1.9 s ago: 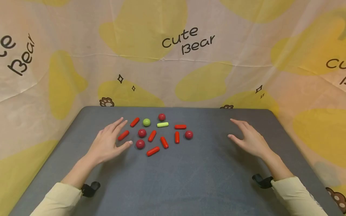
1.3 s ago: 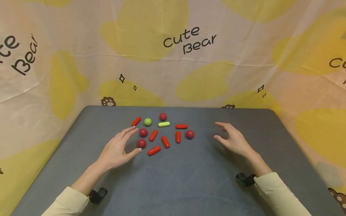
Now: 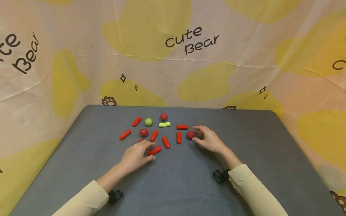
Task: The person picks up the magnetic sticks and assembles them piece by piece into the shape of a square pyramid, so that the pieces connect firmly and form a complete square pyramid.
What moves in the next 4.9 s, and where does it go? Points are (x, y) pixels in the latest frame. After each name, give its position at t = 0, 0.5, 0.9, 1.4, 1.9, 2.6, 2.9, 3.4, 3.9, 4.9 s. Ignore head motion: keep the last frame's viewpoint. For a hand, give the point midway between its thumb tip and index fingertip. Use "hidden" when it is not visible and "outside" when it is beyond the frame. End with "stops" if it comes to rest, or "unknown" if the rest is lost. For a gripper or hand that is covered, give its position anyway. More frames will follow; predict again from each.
red magnetic stick: (155, 151) (155, 151) (155, 151) (156, 149) (162, 147) (175, 147) (179, 147) (181, 147) (182, 148) (185, 150)
red magnetic ball: (191, 136) (191, 136) (191, 135) (192, 134) (192, 138) (195, 145) (195, 147) (193, 147) (192, 147) (196, 148)
left hand: (153, 152) (153, 153) (152, 152) (152, 150) (160, 147) (172, 147) (176, 147) (178, 148) (179, 148) (146, 139)
right hand: (191, 133) (188, 134) (187, 135) (187, 134) (189, 139) (191, 145) (191, 147) (189, 147) (189, 148) (192, 150)

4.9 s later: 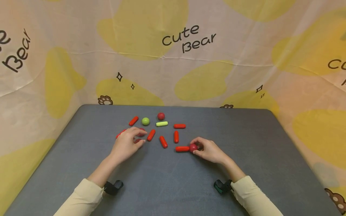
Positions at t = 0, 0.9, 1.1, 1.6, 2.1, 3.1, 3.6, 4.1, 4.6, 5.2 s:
red magnetic stick: (182, 149) (184, 150) (184, 149) (184, 150) (182, 150) (178, 153) (177, 153) (180, 155) (185, 156) (187, 157)
red magnetic ball: (194, 148) (195, 148) (195, 148) (195, 148) (193, 149) (189, 151) (188, 152) (192, 154) (194, 159) (197, 164)
red magnetic ball: hidden (139, 143) (139, 143) (142, 144) (153, 147) (165, 153) (166, 154) (170, 155) (176, 152) (179, 151)
left hand: (143, 138) (139, 142) (139, 143) (142, 144) (152, 148) (165, 154) (165, 155) (170, 154) (175, 152) (176, 149)
right hand: (190, 149) (191, 150) (191, 150) (191, 150) (190, 151) (185, 152) (184, 152) (183, 154) (183, 156) (183, 157)

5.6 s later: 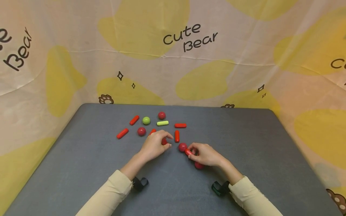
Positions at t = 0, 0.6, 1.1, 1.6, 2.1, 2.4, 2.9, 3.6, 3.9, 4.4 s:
red magnetic ball: (199, 164) (199, 165) (199, 165) (198, 166) (196, 168) (195, 169) stops
red magnetic ball: (183, 148) (187, 144) (190, 144) (191, 144) (191, 145) (189, 147) (187, 147) (187, 147) (189, 147) (190, 147)
red magnetic stick: (164, 141) (164, 141) (165, 143) (164, 146) (168, 148) (172, 148) (176, 148) (176, 148) (178, 147) (179, 148)
left hand: (169, 143) (165, 142) (164, 145) (163, 147) (168, 149) (171, 148) (176, 148) stops
right hand: (187, 155) (189, 153) (191, 152) (192, 153) (191, 154) (189, 156) (188, 157) (189, 148) stops

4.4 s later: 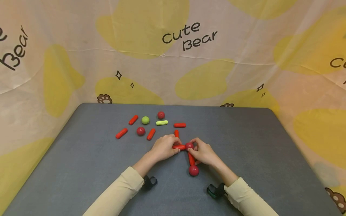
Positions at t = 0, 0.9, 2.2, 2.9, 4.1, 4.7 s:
red magnetic ball: (141, 131) (141, 131) (141, 131) (144, 133) (168, 147) (171, 148)
left hand: (178, 148) (172, 142) (140, 131) (144, 132) (168, 147) (171, 148)

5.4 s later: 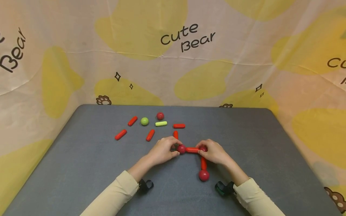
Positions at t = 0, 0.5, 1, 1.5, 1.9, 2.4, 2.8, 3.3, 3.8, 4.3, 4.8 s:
red magnetic stick: (204, 163) (200, 163) (188, 163) (182, 162) stops
red magnetic ball: (204, 176) (193, 174) (176, 165) (170, 162) stops
red magnetic ball: (203, 149) (200, 153) (197, 158) (193, 162) stops
red magnetic ball: (182, 149) (186, 142) (190, 140) stops
left hand: (178, 150) (177, 155) (179, 166) (172, 164) (171, 156) (171, 138) (175, 135) (174, 137) (171, 137) (172, 139) (175, 140)
right hand: (196, 151) (198, 151) (193, 153) (190, 153) stops

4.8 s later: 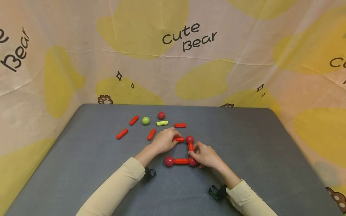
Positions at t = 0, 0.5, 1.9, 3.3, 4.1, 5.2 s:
green magnetic ball: (146, 121) (146, 121) (146, 121) (146, 120) (148, 121) (166, 136)
left hand: (177, 140) (178, 140) (176, 137) (145, 118) (147, 119) (165, 136)
right hand: (189, 152) (189, 152) (187, 139) stops

